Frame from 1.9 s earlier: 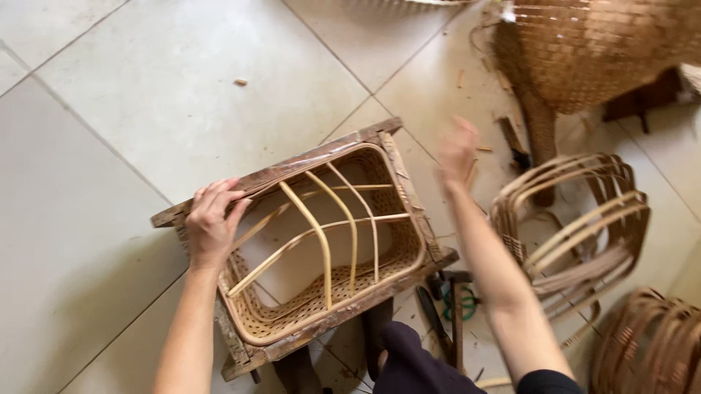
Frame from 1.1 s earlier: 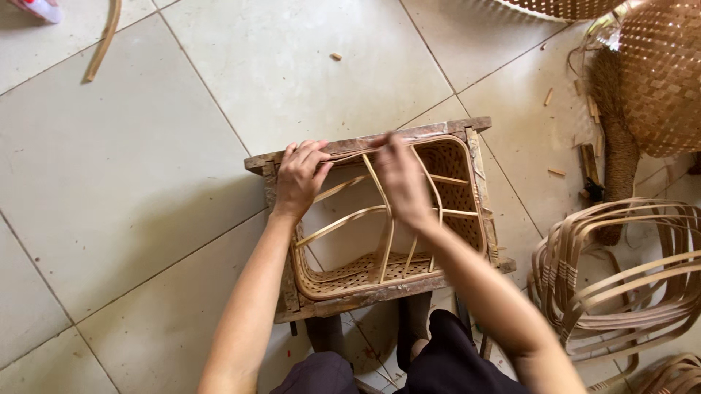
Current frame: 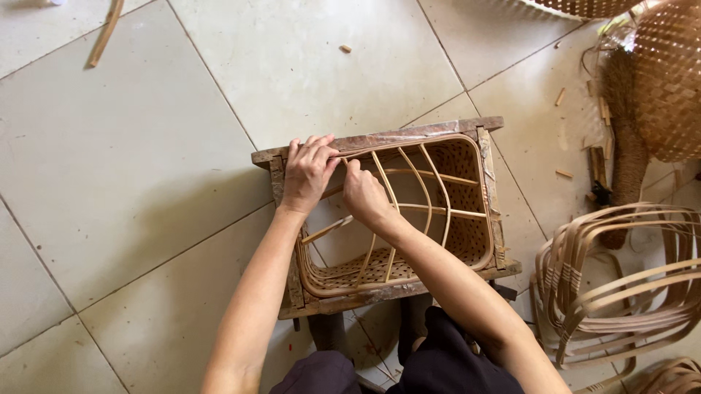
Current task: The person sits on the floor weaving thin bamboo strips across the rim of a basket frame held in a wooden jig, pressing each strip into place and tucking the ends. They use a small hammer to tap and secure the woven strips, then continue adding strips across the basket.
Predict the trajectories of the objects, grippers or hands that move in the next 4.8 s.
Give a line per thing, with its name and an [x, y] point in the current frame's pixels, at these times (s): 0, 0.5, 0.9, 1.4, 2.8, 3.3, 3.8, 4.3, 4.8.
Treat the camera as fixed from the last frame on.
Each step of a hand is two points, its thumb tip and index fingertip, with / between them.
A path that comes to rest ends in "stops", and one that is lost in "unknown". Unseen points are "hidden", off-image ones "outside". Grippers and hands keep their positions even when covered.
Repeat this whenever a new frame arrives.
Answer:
small hammer: [499, 298] [499, 298] [499, 298] [494, 307] [404, 159] [518, 170] [535, 272] [475, 302] [408, 293]
short bamboo strip: [370, 232] [371, 233] [386, 237] stops
left hand: [336, 159]/[333, 155] [335, 159]/[332, 158] [294, 175]/[283, 155] [298, 272]/[275, 243] [310, 267]/[290, 246] [303, 272]/[282, 253] [295, 271]/[276, 253] [300, 270]/[282, 253] [275, 260]/[281, 251]
right hand: [348, 173]/[351, 167] [343, 169]/[347, 164] [493, 217]/[493, 200] [478, 301]/[505, 297] [421, 183]/[418, 147] [504, 188]/[520, 159] [517, 293]/[532, 271] [487, 319]/[487, 291] [433, 307]/[415, 278]

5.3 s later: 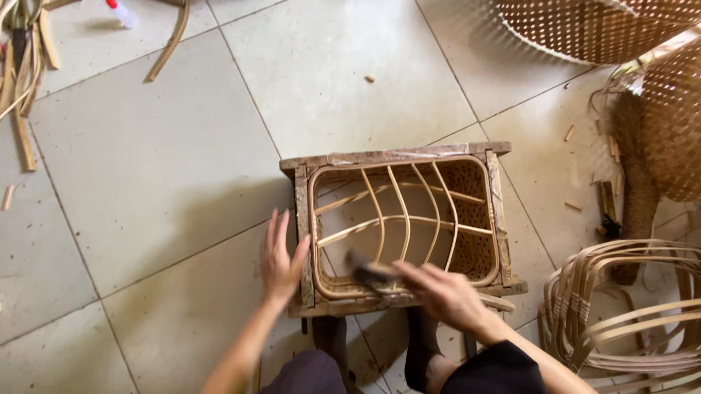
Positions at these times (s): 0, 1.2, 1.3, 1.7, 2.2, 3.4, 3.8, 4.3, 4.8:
woven basket in wooden jig: [402, 227] [411, 265] [411, 264] [403, 245] [397, 234] stops
small hammer: [386, 274] [518, 284] stops
short bamboo strip: [437, 216] [437, 216] [437, 216] [437, 216] [445, 219] [452, 179] [494, 201] [628, 275] [551, 313]
left hand: [307, 238]/[284, 213] [349, 234]/[342, 205] [348, 234]/[342, 206] [341, 196]/[342, 183] [339, 186]/[340, 182] [342, 193]/[335, 163] [344, 190]/[333, 160] [361, 194]/[363, 179] [360, 197]/[363, 177]
right hand: [409, 290]/[397, 262] [501, 288]/[527, 279] [501, 289]/[525, 280] [550, 269]/[550, 263] [412, 185]/[414, 190] [409, 209]/[404, 185] [431, 182]/[434, 180] [567, 230]/[576, 227] [529, 301]/[539, 296]

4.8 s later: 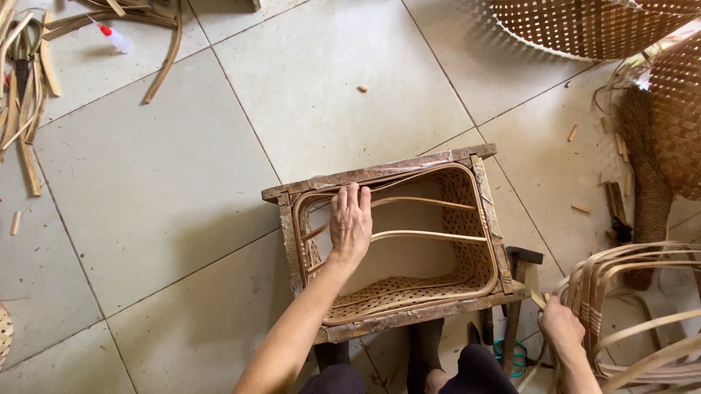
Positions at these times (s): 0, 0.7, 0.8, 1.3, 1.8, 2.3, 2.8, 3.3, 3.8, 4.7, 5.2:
wooden-handled knife: [474, 335] [474, 335] outside [530, 335] [376, 165] [357, 158] [366, 169] [404, 168] [364, 168] [426, 164] [393, 172]
left hand: [359, 207]/[361, 186] [331, 229]/[330, 210] [332, 230]/[334, 211] [346, 221]/[358, 192] [374, 219]/[368, 198] [377, 218]/[371, 200] [375, 223]/[369, 209] [378, 219]/[373, 192] [380, 223]/[373, 204] [377, 221]/[376, 196] [372, 225]/[375, 197]
right hand: [539, 306]/[551, 300] [479, 350]/[482, 347] [465, 361]/[476, 351] [518, 329]/[523, 324] [346, 192]/[326, 181] [332, 187]/[329, 181] [336, 188]/[337, 180] [361, 187]/[363, 176] [334, 187]/[336, 181] [388, 185]/[382, 167] [365, 182]/[375, 182]

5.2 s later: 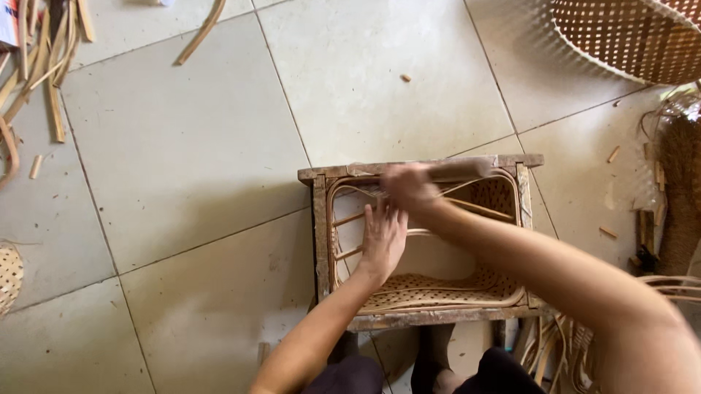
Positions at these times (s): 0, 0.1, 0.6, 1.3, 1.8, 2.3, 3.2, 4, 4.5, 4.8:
wooden-handled knife: [433, 173] [470, 179] [400, 169] [475, 176] [474, 176] [565, 200] [486, 165] [450, 181] [407, 169] [407, 164]
left hand: [395, 222]/[403, 195] [393, 226]/[399, 198] [404, 227]/[400, 205] [389, 222]/[395, 195] [380, 235]/[395, 198] [384, 190]/[387, 185] [375, 181]/[380, 181] [321, 181]/[308, 176] [325, 193]/[288, 175] [331, 191]/[290, 174]
right hand: [394, 177]/[405, 179] [415, 179]/[425, 172] [359, 179]/[364, 174] [421, 186]/[409, 169] [424, 183]/[429, 177] [514, 176]/[512, 172] [424, 181]/[435, 179] [398, 187]/[390, 174] [359, 183]/[353, 170] [362, 181]/[354, 170]

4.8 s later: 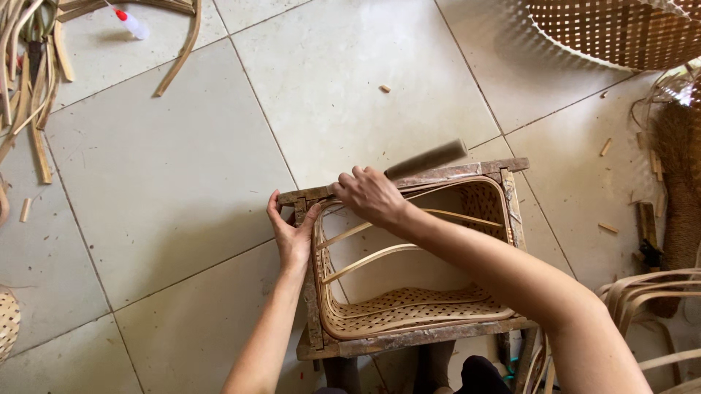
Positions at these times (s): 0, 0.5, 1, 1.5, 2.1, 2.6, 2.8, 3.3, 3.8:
wooden-handled knife: [394, 172] [390, 144] [578, 168] [589, 237] stops
short bamboo strip: hidden hidden hidden hidden hidden hidden [553, 359] [609, 328] [502, 276]
left hand: [319, 206]/[277, 192] [319, 211]/[272, 195] [319, 206]/[316, 206] [317, 206]/[313, 207] [319, 206]/[314, 207] [422, 317]/[420, 290] [433, 360]/[430, 325] [427, 354]/[432, 327] [431, 354]/[435, 326]
right hand: [350, 192]/[342, 182] [336, 190]/[346, 184] [568, 140]/[567, 147] [426, 205]/[418, 196] [401, 207]/[394, 194] [554, 243]/[561, 241] [551, 308]/[547, 307] [606, 272]/[599, 262] [464, 203]/[461, 203]

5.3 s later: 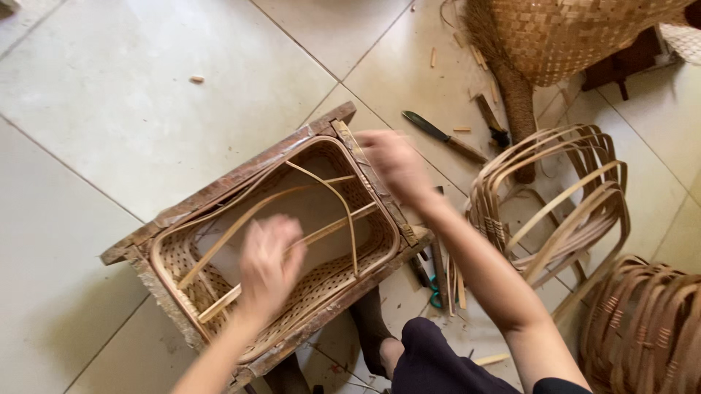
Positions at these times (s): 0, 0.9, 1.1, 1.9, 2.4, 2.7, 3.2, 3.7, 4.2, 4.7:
short bamboo strip: hidden hidden hidden hidden hidden hidden hidden [458, 241] [310, 239] [308, 237]
short bamboo strip: hidden [350, 217] [329, 226] [328, 223] [323, 222] [316, 225] stops
left hand: [301, 239]/[298, 226] [331, 319]/[323, 297] [334, 316]/[323, 297] [263, 201]/[249, 183] [252, 182]/[245, 180] [249, 183]/[244, 179] [284, 270]/[278, 256] [317, 328]/[307, 306] [320, 321]/[308, 301] [259, 244]/[266, 241]
right hand: [372, 149]/[366, 142] [339, 157]/[331, 155] [304, 164]/[300, 170] [291, 179]/[293, 179] [288, 186]/[288, 183] [275, 193]/[276, 188] [446, 210]/[454, 208] [457, 177]/[459, 175] [273, 177]/[272, 182] [265, 187]/[271, 191]

